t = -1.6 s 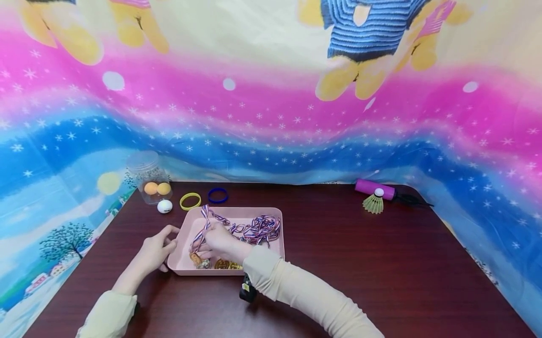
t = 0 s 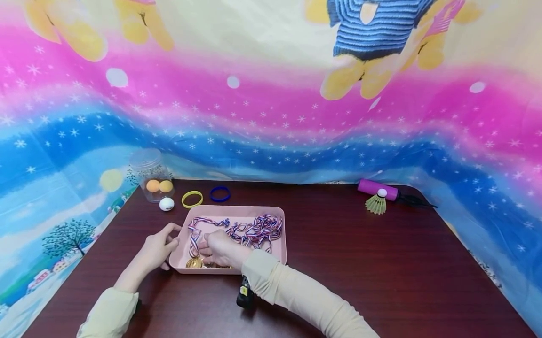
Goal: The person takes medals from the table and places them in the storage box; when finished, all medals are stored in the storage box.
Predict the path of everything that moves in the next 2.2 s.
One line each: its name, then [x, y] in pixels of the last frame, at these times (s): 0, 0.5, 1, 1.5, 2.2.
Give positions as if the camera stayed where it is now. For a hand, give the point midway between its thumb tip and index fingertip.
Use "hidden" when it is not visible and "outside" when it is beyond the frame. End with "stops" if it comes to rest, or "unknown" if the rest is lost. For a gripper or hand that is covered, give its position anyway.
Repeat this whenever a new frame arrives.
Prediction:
right hand: [200, 236] [203, 234] [207, 229] [231, 219] unknown

